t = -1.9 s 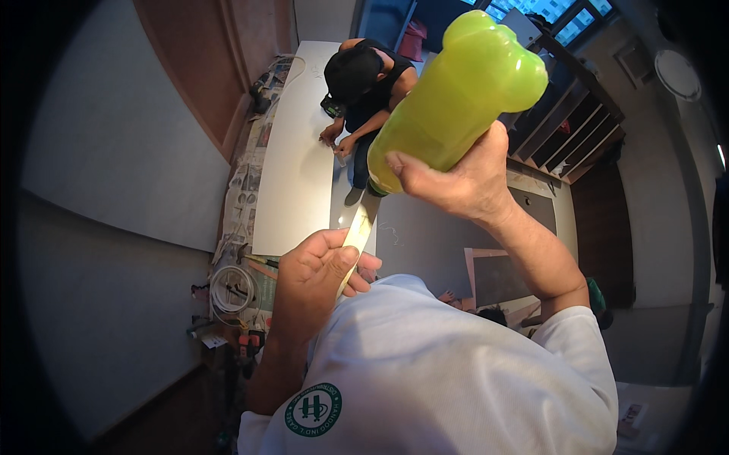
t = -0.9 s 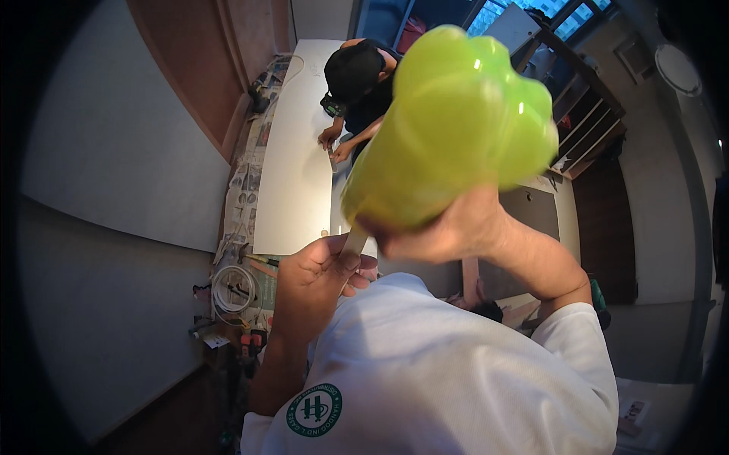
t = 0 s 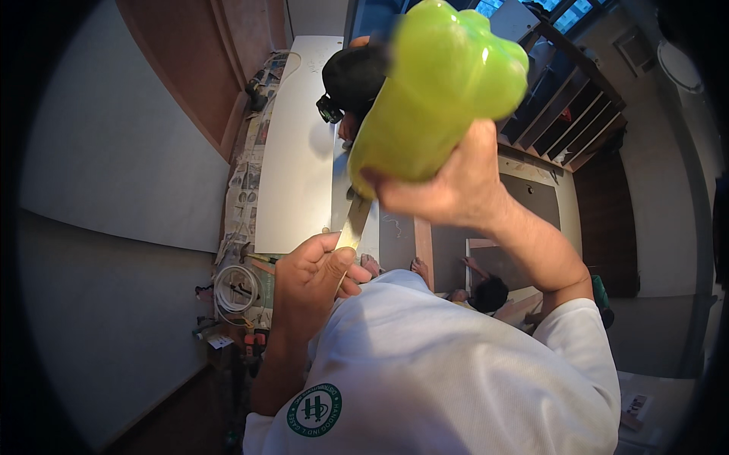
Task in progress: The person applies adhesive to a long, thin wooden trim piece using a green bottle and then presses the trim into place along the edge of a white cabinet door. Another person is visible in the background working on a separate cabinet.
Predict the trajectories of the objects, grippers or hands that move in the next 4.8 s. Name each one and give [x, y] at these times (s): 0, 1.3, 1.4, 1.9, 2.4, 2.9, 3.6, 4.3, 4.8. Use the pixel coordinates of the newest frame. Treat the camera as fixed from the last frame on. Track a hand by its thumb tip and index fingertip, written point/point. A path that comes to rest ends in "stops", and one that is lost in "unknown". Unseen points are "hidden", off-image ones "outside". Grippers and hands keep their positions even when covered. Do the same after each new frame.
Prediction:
green plastic glue bottle: [433, 100] [449, 120] [448, 125] [455, 167] [478, 135] [464, 169] [475, 159] [468, 180] [467, 165]
long thin pale trim strip: [357, 217] [362, 229] [365, 229] [369, 227] [372, 224] [363, 190] [355, 248] [380, 170] [383, 166]
left hand: [349, 249]/[355, 242] [361, 254]/[362, 259] [363, 251]/[365, 257] [364, 258]/[368, 258] [365, 271]/[372, 243] [354, 252]/[359, 244] [363, 257]/[365, 248] [372, 265]/[375, 256] [368, 268]/[376, 251]
right hand: [378, 180]/[377, 135] [386, 206]/[396, 155] [390, 216]/[396, 158] [395, 224]/[402, 157] [414, 205]/[423, 161] [404, 227]/[415, 167] [395, 235]/[415, 155] [396, 226]/[408, 189] [398, 235]/[406, 192]

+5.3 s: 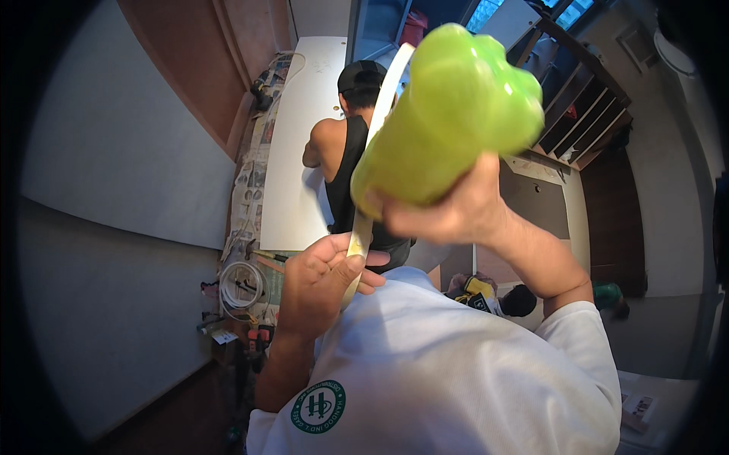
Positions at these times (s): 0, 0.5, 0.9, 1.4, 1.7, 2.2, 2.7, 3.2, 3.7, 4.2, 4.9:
green plastic glue bottle: [442, 123] [455, 91] [449, 99] [442, 121] [446, 116] [444, 97] [427, 106] [413, 116] [387, 76] [398, 111] [393, 105]
long thin pale trim strip: [362, 225] [372, 206] [368, 215] [359, 234] [356, 227] [365, 215] [340, 217] [325, 162] [330, 205] [332, 237] [333, 232]
left hand: [363, 252]/[370, 243] [359, 265]/[367, 232] [361, 258]/[366, 240] [353, 255]/[360, 233] [354, 250]/[359, 232] [358, 263]/[362, 233] [341, 250]/[343, 215] [336, 245]/[338, 221] [320, 252]/[327, 224] [330, 255]/[334, 237] [331, 253]/[333, 247]
right hand: [389, 193]/[391, 155] [398, 146]/[404, 110] [389, 173]/[399, 118] [389, 193]/[392, 140] [378, 202]/[389, 161] [382, 166]/[397, 112] [364, 183]/[353, 175] [346, 207]/[340, 169] [336, 142]/[343, 102] [334, 186]/[338, 145] [344, 223]/[340, 174]

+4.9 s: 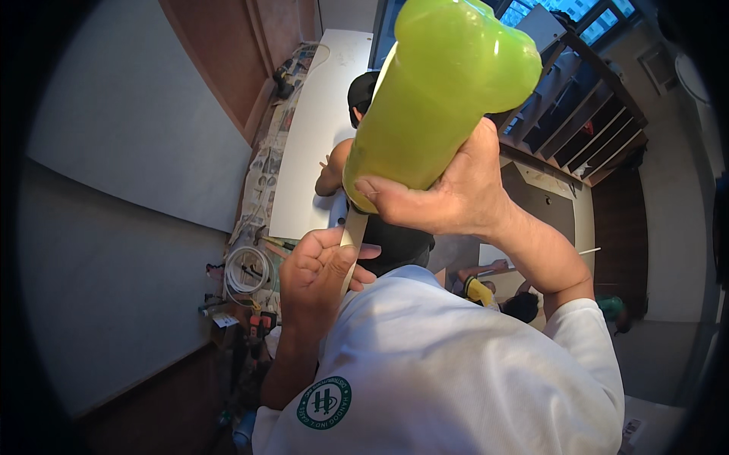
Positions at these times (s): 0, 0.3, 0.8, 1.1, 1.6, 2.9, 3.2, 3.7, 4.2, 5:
green plastic glue bottle: [433, 100] [430, 102] [442, 89] [460, 77] [465, 74] [446, 143] [455, 100] [491, 136] [528, 192] [550, 213]
long thin pale trim strip: [355, 222] [354, 222] [360, 188] [363, 192] [367, 189] hidden [367, 227] [377, 243] [409, 255] [444, 242]
left hand: [353, 242]/[353, 236] [348, 252]/[351, 230] [354, 263]/[350, 229] [353, 264]/[351, 232] [356, 263]/[356, 232] [361, 251]/[362, 236] [370, 259]/[368, 235] [384, 261]/[384, 247] [409, 282]/[410, 250] [444, 263]/[441, 248]
right hand: [375, 211]/[374, 162] [391, 141]/[393, 118] [432, 82]/[415, 79] [429, 85]/[421, 78] [415, 97]/[418, 75] [375, 212]/[373, 145] [392, 190]/[396, 124] [412, 228]/[403, 174] [454, 254]/[483, 182] [499, 236]/[518, 211]

